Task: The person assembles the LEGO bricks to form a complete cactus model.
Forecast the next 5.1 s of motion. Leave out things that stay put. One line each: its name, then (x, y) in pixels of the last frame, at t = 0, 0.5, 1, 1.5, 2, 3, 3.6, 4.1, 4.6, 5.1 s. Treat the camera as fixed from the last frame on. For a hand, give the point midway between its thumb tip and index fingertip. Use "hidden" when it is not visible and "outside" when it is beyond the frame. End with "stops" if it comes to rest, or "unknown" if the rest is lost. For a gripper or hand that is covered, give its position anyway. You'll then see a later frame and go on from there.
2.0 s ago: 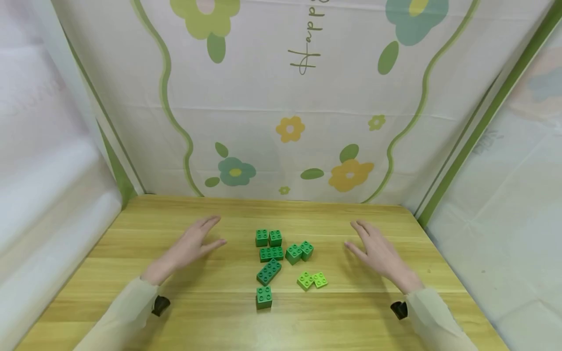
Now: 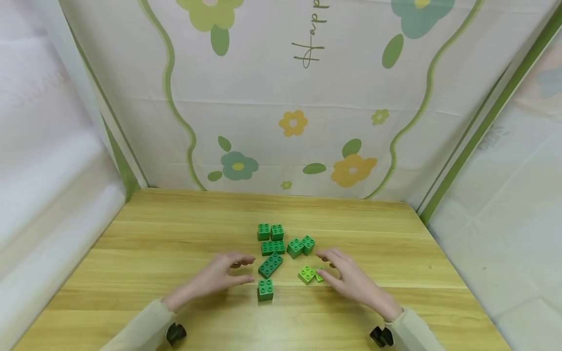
dark green long brick: (270, 265) (270, 265) (270, 265) (270, 265) (270, 265) (270, 268) (273, 270) (276, 271) (285, 268) (288, 273)
left hand: (253, 273) (260, 289) (265, 294) (263, 294) (262, 294) (261, 294) (261, 294) (262, 293) (265, 294) (267, 293)
right hand: (316, 266) (304, 267) (291, 265) (281, 265) (275, 263) (276, 270) (273, 273) (276, 271) (285, 272) (288, 276)

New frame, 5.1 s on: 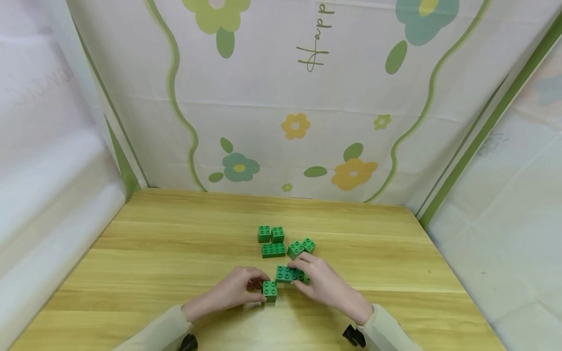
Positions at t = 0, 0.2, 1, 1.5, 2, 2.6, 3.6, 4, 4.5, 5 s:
green square brick: (270, 291) (270, 290) (273, 295) (274, 296) (274, 296) (274, 296) (275, 297) (274, 297) (278, 299) (285, 302)
dark green long brick: (290, 275) (288, 276) (280, 283) (280, 284) (280, 284) (279, 284) (281, 285) (281, 285) (285, 287) (293, 291)
right hand: (289, 278) (287, 280) (278, 286) (277, 286) (277, 287) (276, 287) (284, 288) (288, 287) (293, 291) (301, 294)

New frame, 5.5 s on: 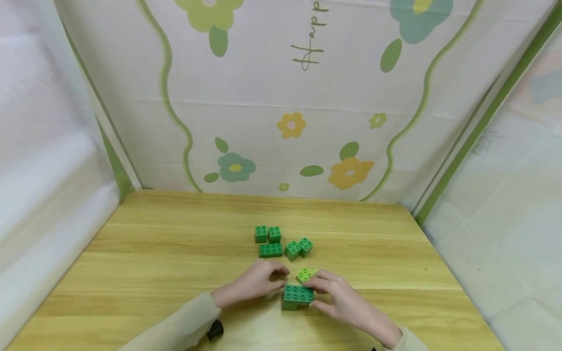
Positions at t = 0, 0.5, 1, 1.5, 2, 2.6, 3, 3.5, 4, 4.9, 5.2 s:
lime green square brick: (304, 277) (304, 277) (305, 276) (303, 278) (294, 269) (290, 271) (291, 278) (293, 282) (295, 285) stops
left hand: (288, 282) (299, 278) (305, 278) (301, 281) (291, 272) (287, 275) (287, 283) (289, 286) (291, 290) (295, 292) (295, 292)

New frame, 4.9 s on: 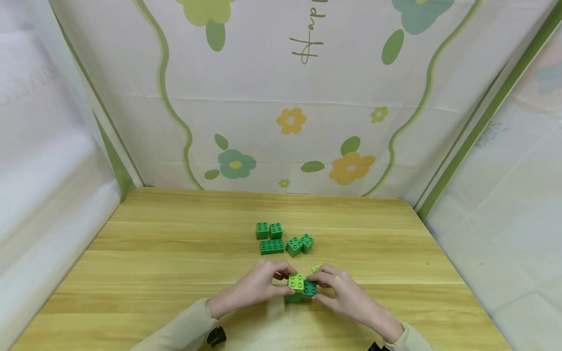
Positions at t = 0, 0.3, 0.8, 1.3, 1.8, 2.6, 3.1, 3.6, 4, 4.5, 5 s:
left hand: (296, 289) (296, 288) (296, 289) (296, 289) (295, 290) (266, 251) (265, 249) (264, 251) (267, 253) stops

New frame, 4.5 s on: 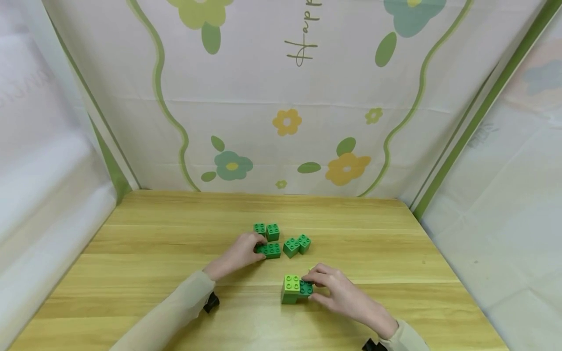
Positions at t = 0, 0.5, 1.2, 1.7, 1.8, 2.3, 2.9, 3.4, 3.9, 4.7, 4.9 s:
green long brick: (268, 251) (269, 253) (271, 262) (275, 269) (275, 270) (277, 274) (277, 278) stops
left hand: (266, 253) (266, 256) (268, 265) (272, 272) (273, 273) (274, 277) (275, 282) stops

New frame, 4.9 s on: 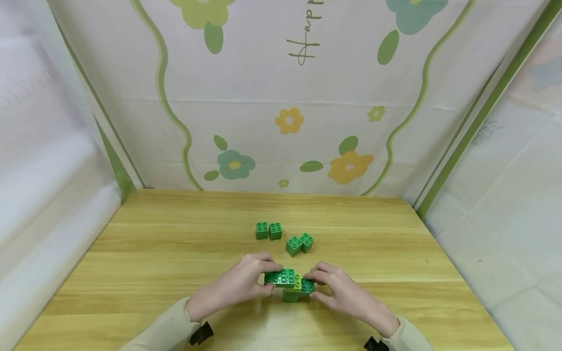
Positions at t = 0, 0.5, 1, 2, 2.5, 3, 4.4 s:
right hand: (307, 290) (307, 289) (306, 290) (296, 286) stops

